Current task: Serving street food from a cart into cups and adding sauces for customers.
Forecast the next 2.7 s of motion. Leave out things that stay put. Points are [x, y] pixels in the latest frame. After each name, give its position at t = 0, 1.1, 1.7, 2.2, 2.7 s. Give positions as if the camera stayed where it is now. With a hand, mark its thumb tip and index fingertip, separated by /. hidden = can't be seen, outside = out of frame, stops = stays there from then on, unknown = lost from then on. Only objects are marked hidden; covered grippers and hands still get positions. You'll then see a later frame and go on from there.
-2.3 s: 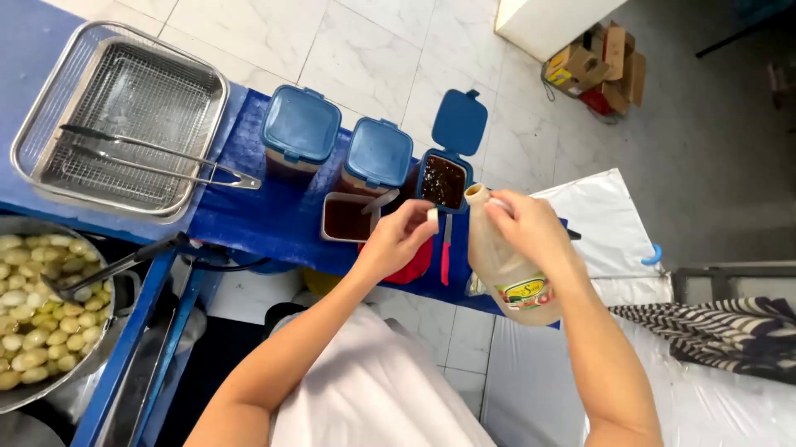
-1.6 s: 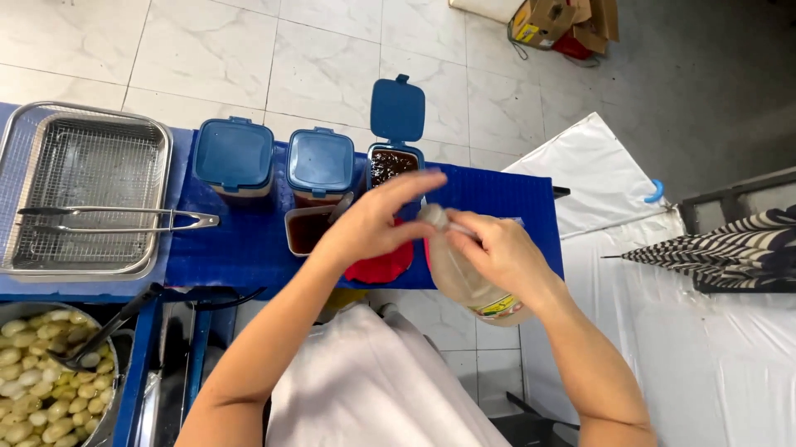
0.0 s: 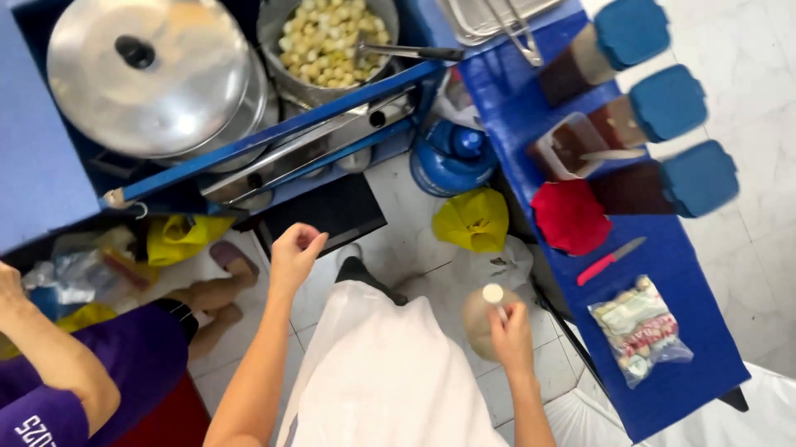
translucent plastic vinegar jug: [488, 324] hidden hidden [370, 148] [370, 148]
right hand: [490, 310]/[504, 313] [385, 176]/[392, 175] [368, 211]/[374, 207] [339, 264]/[344, 257] outside/[118, 415]

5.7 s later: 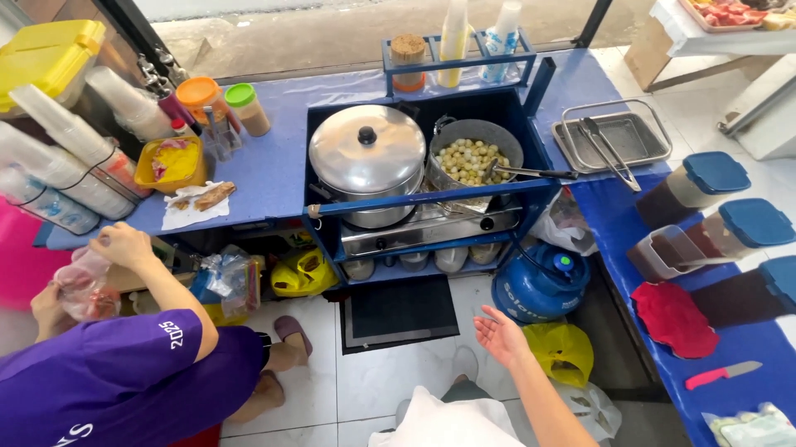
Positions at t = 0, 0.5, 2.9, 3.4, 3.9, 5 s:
left hand: outside/[199, 432] [158, 316]/[140, 295] unknown
right hand: [490, 308]/[482, 307] [488, 308]/[480, 307] [489, 321]/[482, 320] [497, 324]/[491, 324] [533, 257]/[530, 245] [574, 191]/[582, 178]

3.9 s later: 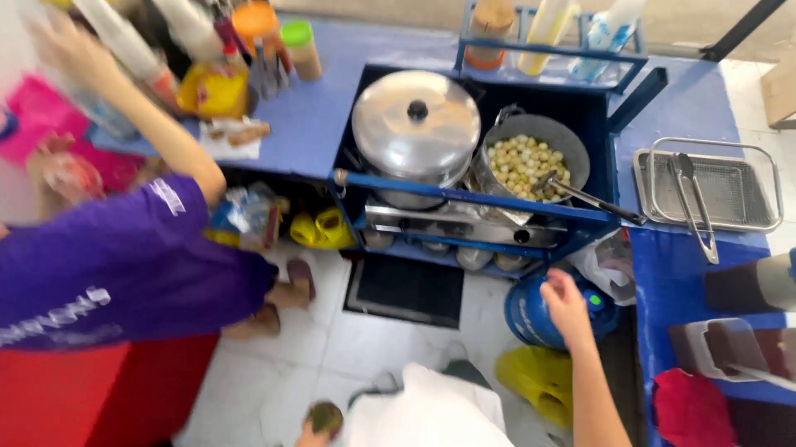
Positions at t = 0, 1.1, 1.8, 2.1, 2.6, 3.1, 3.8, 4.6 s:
metal ladle with black handle: [587, 199] [581, 193] [564, 152] [560, 124] [544, 169] [573, 150] [555, 157] [588, 191]
left hand: [339, 411]/[335, 393] [367, 364]/[351, 366] [347, 278]/[337, 279] [358, 297]/[348, 300] [382, 292]/[370, 295] [391, 296]/[378, 299] [398, 301]/[384, 305] [394, 287]/[381, 290]
right hand: [545, 286]/[548, 273] [624, 226]/[638, 214] [594, 166]/[604, 171] [570, 136]/[580, 138] [569, 191]/[572, 186] [598, 168]/[603, 166] [585, 173]/[579, 160] [626, 197]/[621, 188]

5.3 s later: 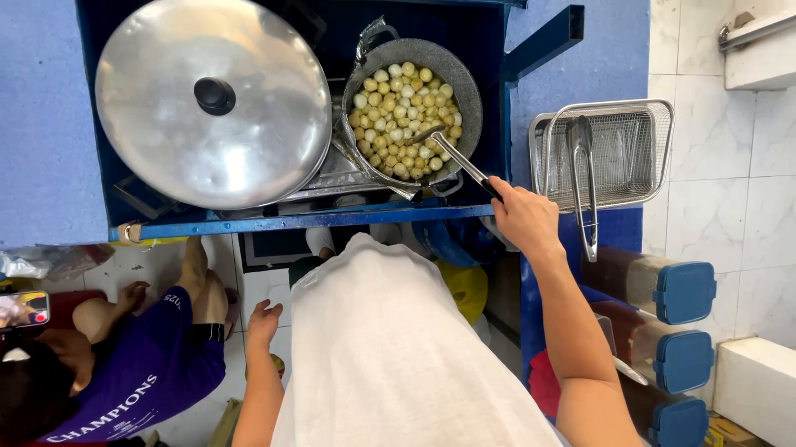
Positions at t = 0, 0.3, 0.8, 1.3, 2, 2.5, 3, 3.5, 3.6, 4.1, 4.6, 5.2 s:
metal ladle with black handle: [460, 159] [466, 163] [481, 184] stops
metal tongs: [582, 186] [582, 186] [582, 186] [587, 173] [476, 134] [450, 127] [443, 127] [453, 129] [449, 127] [438, 132] [453, 158] [451, 160]
left hand: [280, 303]/[267, 301] [279, 304]/[266, 302] [278, 302]/[265, 299] [283, 298]/[270, 295] [280, 302]/[267, 299] [286, 327]/[275, 329] [283, 316]/[272, 316] [290, 312]/[279, 312] [287, 310]/[276, 309] [278, 315]/[268, 315] [279, 313]/[269, 311] [279, 307]/[268, 307]
right hand: [497, 201]/[492, 181] [504, 205]/[499, 184] [519, 220]/[516, 205] [579, 235]/[607, 209] [509, 159]/[523, 142] [477, 132]/[479, 109] [471, 129]/[471, 109] [481, 131]/[484, 113] [481, 132]/[482, 114] [464, 134]/[468, 117] [483, 167]/[487, 151] [480, 172]/[486, 156]

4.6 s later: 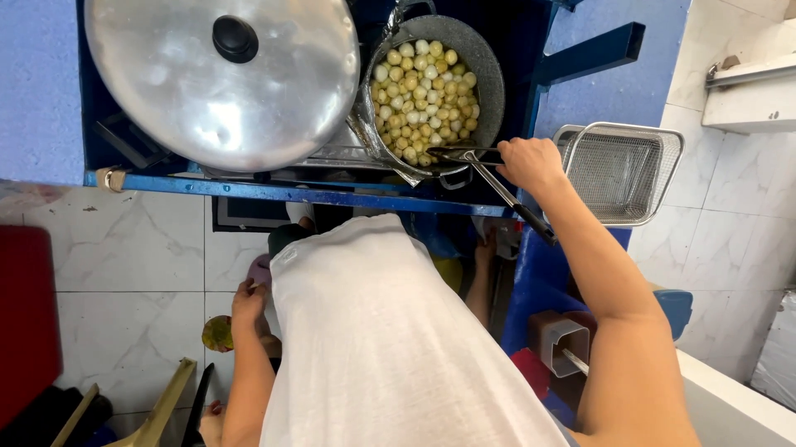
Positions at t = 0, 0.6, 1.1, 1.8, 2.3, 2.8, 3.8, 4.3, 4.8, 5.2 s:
metal tongs: [470, 154] [468, 156] [467, 151] [472, 145] [465, 131] [473, 134] [481, 135] [473, 258] [499, 255] [486, 272]
left hand: [264, 285]/[251, 280] [263, 279]/[250, 276] [268, 284]/[254, 282] [182, 143]/[181, 126] [240, 27]/[230, 24] [236, 38]/[248, 57] [244, 38]/[231, 30] [224, 36]/[231, 35] [210, 59]/[212, 30] [270, 305]/[253, 297]
right hand: [502, 170]/[507, 154] [497, 174]/[505, 158] [501, 170]/[507, 153] [509, 157]/[509, 152] [507, 147]/[503, 140] [507, 151]/[515, 145] [509, 153]/[521, 152] [470, 302]/[477, 293] [484, 279]/[481, 283] [481, 278]/[466, 277]

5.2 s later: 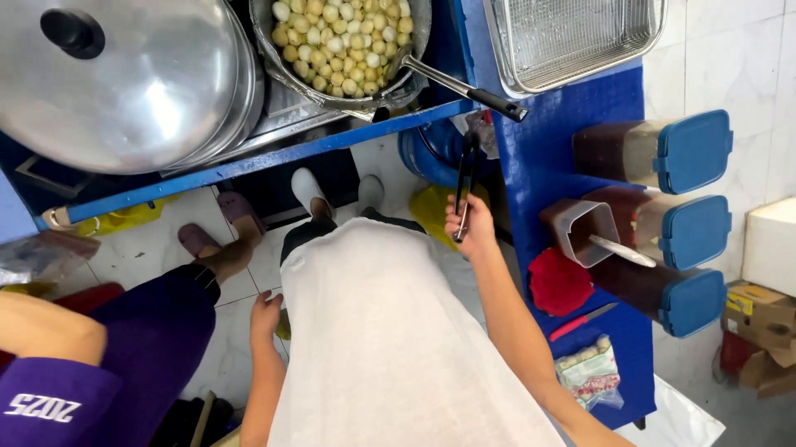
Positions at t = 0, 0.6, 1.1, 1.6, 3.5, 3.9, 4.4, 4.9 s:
metal tongs: [465, 184] [508, 124] [538, 31] [542, 55] [550, 61] [558, 73] stops
left hand: [282, 289]/[268, 286] [272, 269]/[259, 265] [278, 295]/[266, 291] [278, 285]/[267, 281] [276, 271]/[260, 267] [283, 254]/[267, 246] [357, 212]/[360, 183] [271, 273]/[260, 260]
right hand: [465, 193]/[449, 198] [507, 198]/[505, 178] [543, 91]/[564, 78] [574, 76]/[565, 85] [590, 74]/[583, 88] [452, 150]/[472, 114] [349, 201]/[319, 204] [475, 118]/[489, 87]

